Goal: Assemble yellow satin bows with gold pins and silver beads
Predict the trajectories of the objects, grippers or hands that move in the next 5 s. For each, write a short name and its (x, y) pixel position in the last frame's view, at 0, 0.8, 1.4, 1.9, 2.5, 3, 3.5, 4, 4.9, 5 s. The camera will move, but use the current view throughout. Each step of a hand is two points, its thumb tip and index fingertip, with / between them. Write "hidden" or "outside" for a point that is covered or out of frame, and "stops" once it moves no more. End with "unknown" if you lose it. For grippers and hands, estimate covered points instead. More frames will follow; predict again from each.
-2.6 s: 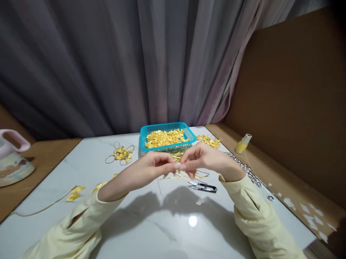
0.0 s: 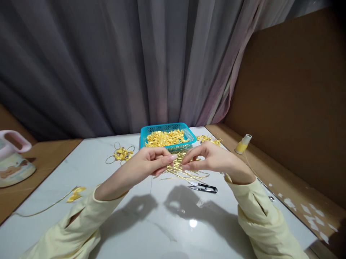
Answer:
black thread snips: (204, 188) (204, 188) (204, 188) (204, 188) (204, 188) (202, 185) (200, 181) (217, 190) (187, 190) (187, 189)
needle with yellow thread: (178, 162) (177, 161) (177, 162) (177, 163) (182, 185) (186, 195) (180, 195) (182, 197) (180, 199) (180, 199)
left hand: (176, 158)/(168, 170) (176, 156)/(169, 169) (176, 156)/(164, 169) (176, 159)/(174, 173) (184, 182)/(170, 198) (191, 190)/(184, 200) (185, 182)/(183, 190) stops
right hand: (184, 170)/(182, 170) (180, 167)/(178, 173) (184, 168)/(183, 172) (185, 170)/(183, 175) (190, 183)/(183, 190) (202, 192)/(200, 188) (214, 188)/(211, 193) (217, 188)/(214, 191) (187, 190)/(190, 201) (187, 188)/(191, 201)

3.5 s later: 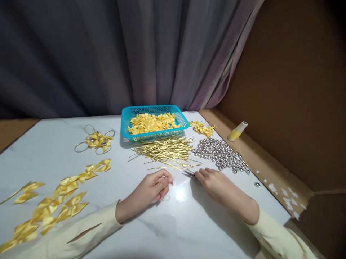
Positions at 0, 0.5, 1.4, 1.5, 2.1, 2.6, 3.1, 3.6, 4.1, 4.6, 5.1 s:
black thread snips: (190, 173) (209, 185) (176, 189) (176, 188) (179, 190) (179, 191) (180, 191) (181, 190) (181, 190) (181, 190) (179, 193)
needle with yellow thread: (167, 193) (169, 194) (166, 197) (166, 198) (168, 196) (168, 196) (168, 195) (169, 189) stops
right hand: (204, 180)/(200, 185) (209, 183)/(205, 184) (176, 187)/(178, 198) (176, 185)/(179, 199) (177, 183)/(174, 192) (178, 183)/(175, 192) (178, 183)/(175, 191) (180, 182)/(178, 191) (180, 181)/(176, 192) (181, 182)/(175, 190) (177, 182)/(171, 193)

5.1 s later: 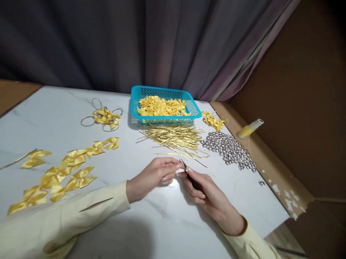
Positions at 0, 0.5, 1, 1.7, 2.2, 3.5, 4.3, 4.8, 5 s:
black thread snips: (191, 178) (191, 177) (191, 177) (192, 175) (192, 176) (209, 161) (214, 166) stops
needle with yellow thread: (180, 171) (179, 171) (179, 172) (180, 172) (179, 170) (174, 173) (173, 200) (179, 215) (178, 227)
left hand: (184, 165)/(183, 171) (183, 166)/(183, 172) (183, 166)/(183, 173) (183, 166)/(183, 172) (182, 162)/(182, 171) (179, 173)/(157, 176) outside/(190, 251) outside outside
right hand: (188, 168)/(180, 177) (188, 167)/(182, 177) (189, 168)/(182, 176) (190, 167)/(187, 177) (190, 167)/(184, 176) (209, 160)/(209, 161) (181, 191)/(164, 200) (189, 187)/(180, 188) (192, 190)/(183, 188)

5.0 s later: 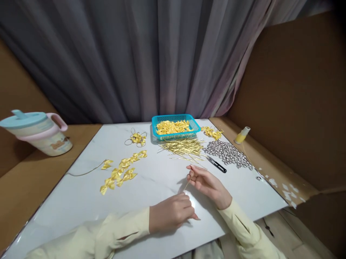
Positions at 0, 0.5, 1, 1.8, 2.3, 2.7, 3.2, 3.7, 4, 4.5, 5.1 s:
needle with yellow thread: (187, 185) (184, 185) (215, 147) (201, 153) (185, 147) (194, 146) (195, 146) (197, 141) (197, 135) (193, 130) (195, 136)
yellow satin bow: hidden hidden (129, 176) (140, 161) (171, 136) (185, 133) (184, 136) (186, 132) (185, 130) stops
left hand: (197, 217)/(192, 220) (188, 216)/(176, 227) (133, 173)/(130, 178) (147, 166)/(144, 169) (183, 137)/(180, 129) (188, 135)/(189, 132) (187, 134)/(185, 142) (186, 129)/(183, 139) (184, 128)/(182, 138) stops
right hand: (192, 166)/(188, 168) (191, 165)/(185, 169) (221, 144)/(218, 143) (205, 151)/(204, 152) (183, 144)/(176, 137) (190, 137)/(187, 141) (187, 133)/(190, 139) (194, 125)/(193, 127) (198, 126)/(197, 128) (200, 131)/(196, 134) (201, 132)/(195, 137)

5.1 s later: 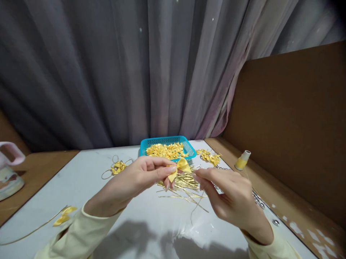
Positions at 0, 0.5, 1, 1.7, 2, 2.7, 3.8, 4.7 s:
needle with yellow thread: (196, 183) (199, 190) (200, 190) (198, 194) (197, 190) (196, 188) (196, 188) (194, 214)
yellow satin bow: (179, 169) (179, 169) (180, 169) (182, 170) (183, 165) (184, 164) (187, 171) (191, 197)
left hand: (178, 167)/(176, 184) (177, 171)/(173, 182) (178, 171)/(170, 183) (181, 173)/(178, 185) (182, 165)/(176, 182) (183, 165)/(174, 187) (186, 175)/(180, 196) (191, 198)/(187, 213)
right hand: (204, 178)/(195, 185) (204, 181)/(194, 188) (204, 182)/(195, 189) (202, 183)/(193, 191) (202, 179)/(193, 187) (199, 182)/(190, 186) (200, 184)/(192, 190) (184, 186)/(198, 202)

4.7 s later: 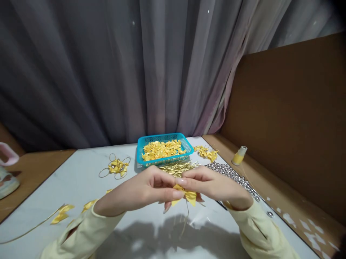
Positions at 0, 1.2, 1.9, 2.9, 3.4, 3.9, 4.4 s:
needle with yellow thread: (187, 210) (184, 168) (183, 180) (208, 147) (211, 148) (227, 147) (219, 165)
yellow satin bow: (184, 194) (179, 180) (187, 183) (189, 190) (193, 194) (195, 198) (205, 208)
left hand: (184, 195)/(181, 209) (194, 205)/(183, 174) (186, 174)/(185, 192) (188, 179)/(186, 201) (192, 183)/(188, 207) (194, 189)/(189, 209) (203, 200)/(202, 219)
right hand: (177, 183)/(191, 198) (186, 162)/(193, 181) (183, 161)/(195, 181) (213, 133)/(222, 148) (213, 133)/(222, 146) (234, 130)/(227, 138) (230, 162)/(224, 165)

